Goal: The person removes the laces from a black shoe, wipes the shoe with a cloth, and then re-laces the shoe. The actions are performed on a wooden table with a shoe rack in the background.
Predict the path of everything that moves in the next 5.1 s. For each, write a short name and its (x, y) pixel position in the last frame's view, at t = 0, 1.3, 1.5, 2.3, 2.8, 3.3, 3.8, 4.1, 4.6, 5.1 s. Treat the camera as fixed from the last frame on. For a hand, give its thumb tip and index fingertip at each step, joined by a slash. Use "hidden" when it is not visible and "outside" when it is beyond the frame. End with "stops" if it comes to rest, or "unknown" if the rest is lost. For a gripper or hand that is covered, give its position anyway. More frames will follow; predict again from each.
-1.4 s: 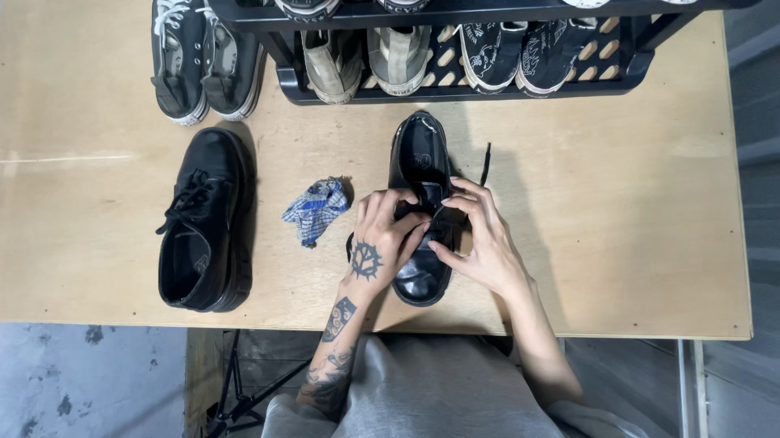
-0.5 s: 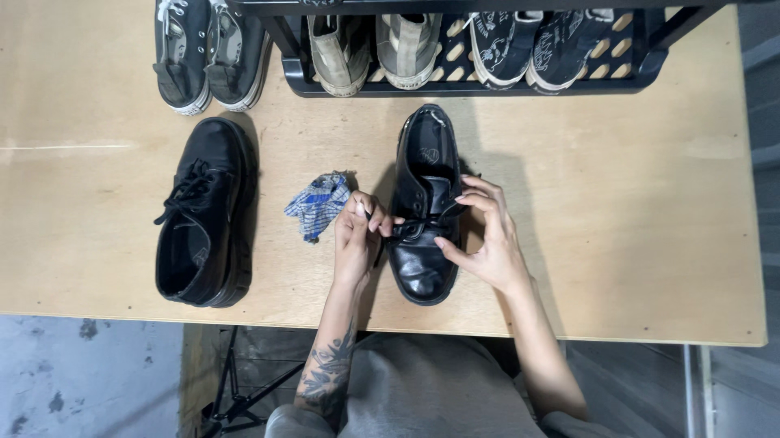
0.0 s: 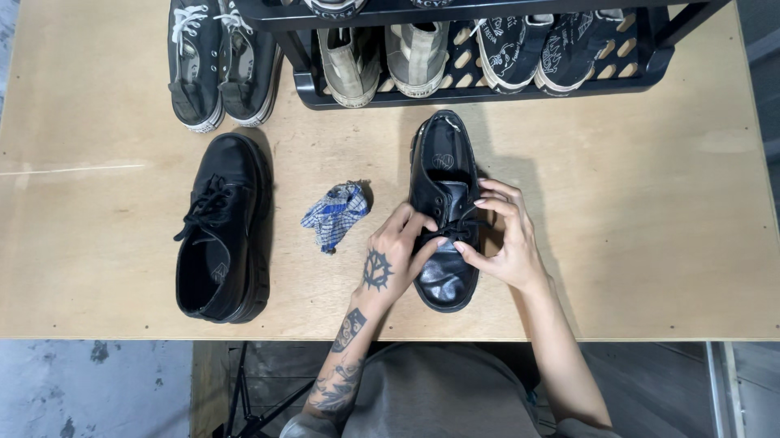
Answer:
black shoelace: (444, 230) (414, 239) (408, 240) (415, 241) (399, 221) (426, 225) (431, 225) (429, 221) (443, 227) (440, 220)
left hand: (441, 239)/(428, 226) (360, 213)/(371, 220) (377, 221)/(370, 224) (403, 217)/(397, 217) (381, 191)/(383, 166) (440, 241)/(445, 191) (424, 232)/(416, 194) stops
right hand: (455, 243)/(480, 201) (453, 242)/(478, 200) (453, 240)/(477, 198) (458, 237)/(466, 222) (450, 235)/(457, 227) (446, 233)/(449, 224) (463, 230)/(452, 217) (435, 230)/(432, 209) (471, 230)/(475, 223) (439, 237)/(440, 210)

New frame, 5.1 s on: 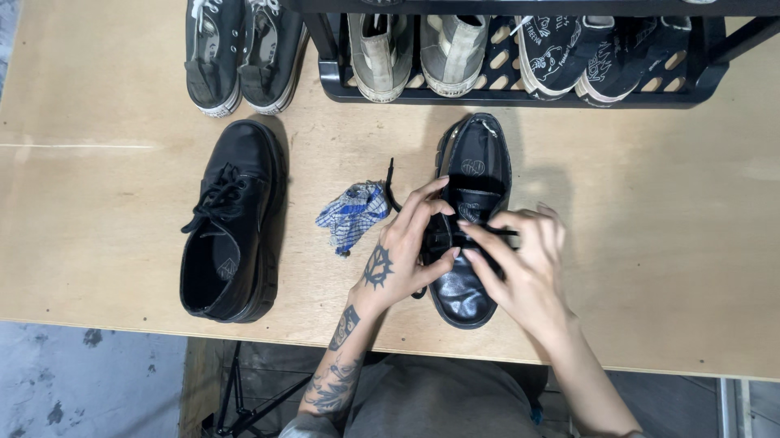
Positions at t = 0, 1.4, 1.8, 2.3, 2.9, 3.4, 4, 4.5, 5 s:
black shoelace: (469, 237) (508, 249) (504, 247) (538, 238) (547, 248) (543, 249) (576, 236) (562, 203) (557, 215)
left hand: (455, 251)/(448, 209) (455, 250)/(449, 210) (456, 251)/(449, 209) (439, 250)/(439, 215) (461, 264)/(460, 206) (465, 261)/(474, 219) (459, 259)/(458, 230) stops
right hand: (466, 256)/(470, 228) (552, 237)/(583, 213) (515, 249)/(521, 247) (569, 228)/(574, 225) (505, 255)/(515, 240) (508, 253)/(517, 248) (656, 225)/(664, 236) (538, 247)/(547, 233) (546, 244)/(548, 239)

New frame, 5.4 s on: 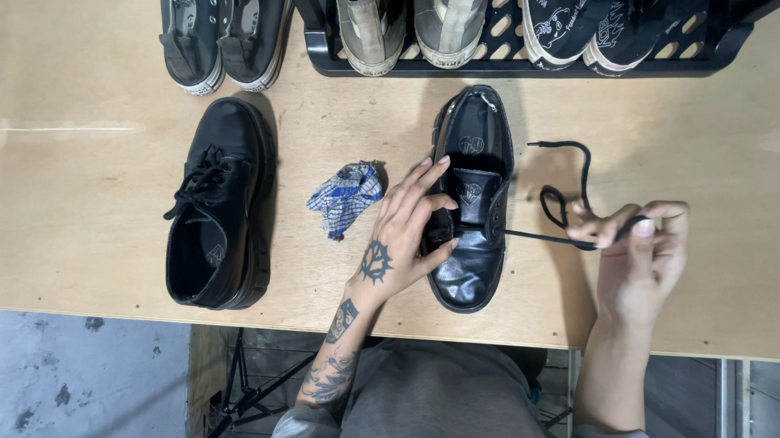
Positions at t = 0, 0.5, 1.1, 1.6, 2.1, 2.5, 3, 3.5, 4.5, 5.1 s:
black leather shoe: (470, 198) (470, 198) (475, 199) (483, 195) (481, 202) (467, 218) (467, 218) (469, 202) stops
black shoelace: (567, 217) (556, 215) (554, 214) (586, 218) (580, 199) (598, 209) stops
blue and white checked cloth: (345, 196) (345, 196) (345, 196) (345, 196) (345, 196) (366, 195) (491, 219) (507, 204) (526, 164) (479, 196)
left hand: (455, 239)/(452, 209) (454, 238)/(449, 206) (454, 241)/(448, 207) (449, 238)/(443, 206) (445, 248)/(434, 185) (359, 215)/(355, 181) (466, 234)/(470, 193) (452, 205)/(474, 160) (442, 206)/(468, 168) (442, 210)/(474, 165)
right hand: (641, 222)/(633, 224) (515, 246)/(523, 237) (579, 215)/(566, 228) (653, 194)/(645, 210) (602, 193)/(614, 176) (553, 200)/(554, 186) (502, 216)/(501, 179) (504, 241)/(499, 190) (528, 180)/(538, 151) (499, 218)/(491, 185)

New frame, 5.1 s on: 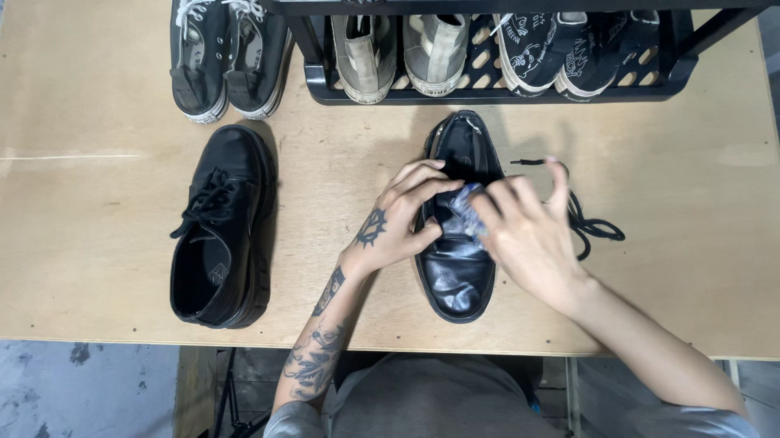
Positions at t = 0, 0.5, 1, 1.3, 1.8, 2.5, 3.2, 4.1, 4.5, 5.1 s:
blue and white checked cloth: (464, 212) (460, 230) (455, 235) (455, 229) (453, 261) (431, 291) (465, 231) (471, 311) (488, 287) (441, 303)
left hand: (431, 226)/(458, 184) (433, 226)/(461, 186) (431, 223)/(460, 187) (432, 227)/(460, 186) (435, 224)/(462, 182) (432, 225)/(462, 184) (439, 226)/(460, 184) (435, 226)/(460, 185) (435, 225)/(459, 185) (451, 220)/(459, 169)
right hand: (484, 233)/(475, 202) (483, 241)/(460, 216) (483, 243)/(456, 220) (491, 239)/(468, 212) (473, 284)/(443, 265) (446, 304)/(425, 293) (474, 246)/(479, 218) (472, 315)/(471, 290) (481, 302)/(479, 279) (456, 313)/(433, 286)

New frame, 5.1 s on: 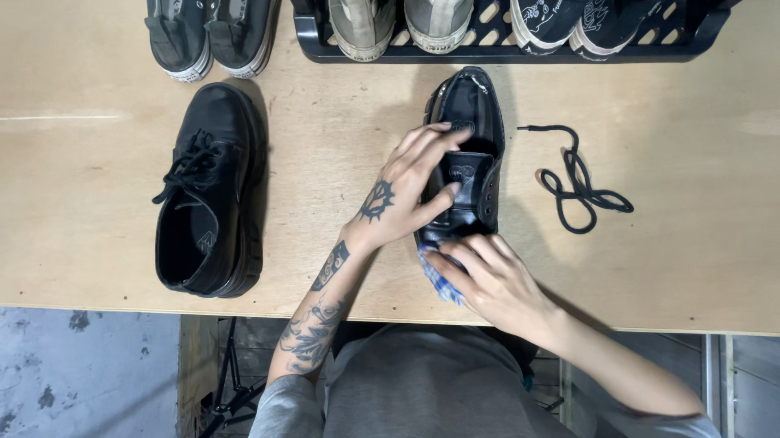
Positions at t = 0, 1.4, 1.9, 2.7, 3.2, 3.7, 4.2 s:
blue and white checked cloth: (442, 275) (435, 156) (441, 212) (429, 185) (439, 84) (438, 207) (439, 162)
left hand: (455, 187)/(465, 131) (428, 159)/(420, 114) (444, 220)/(424, 190) (432, 189)/(433, 166) (433, 88)/(436, 62) (430, 228)/(439, 200) (438, 166)/(435, 140)
right hand: (458, 284)/(434, 257) (469, 172)/(466, 145) (474, 169)/(474, 142) stops

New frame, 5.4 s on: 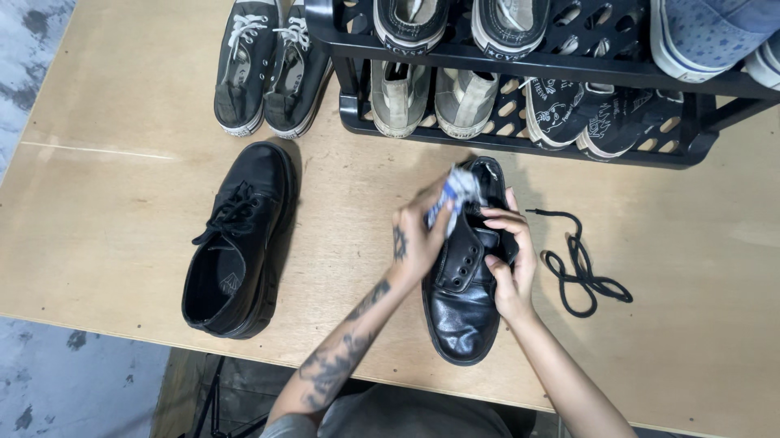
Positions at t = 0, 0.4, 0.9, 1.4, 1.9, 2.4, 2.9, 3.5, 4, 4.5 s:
black leather shoe: (466, 260) (471, 263) (470, 264) (488, 267) (488, 267) (456, 255) (455, 257) (450, 259) stops
blue and white checked cloth: (455, 196) (457, 251) (469, 196) (463, 306) (602, 217) (446, 265) (437, 260) (456, 224) (428, 286) (478, 165)
left hand: (450, 200)/(447, 176) (450, 254)/(451, 229) (454, 205)/(459, 176) (449, 304)/(452, 278) (550, 246)/(528, 195) (445, 222)/(442, 224) (420, 220)/(423, 227) (421, 210)/(438, 214) (428, 212)/(429, 229) (440, 218)/(432, 232)
right hand: (490, 260)/(488, 226) (492, 260)/(489, 226) (492, 256)/(492, 225) (532, 251)/(522, 198) (600, 232)/(606, 216) (467, 289)/(458, 260) (465, 259)/(436, 253) (473, 232)/(440, 230) (449, 282)/(427, 278) (506, 175)/(480, 150)

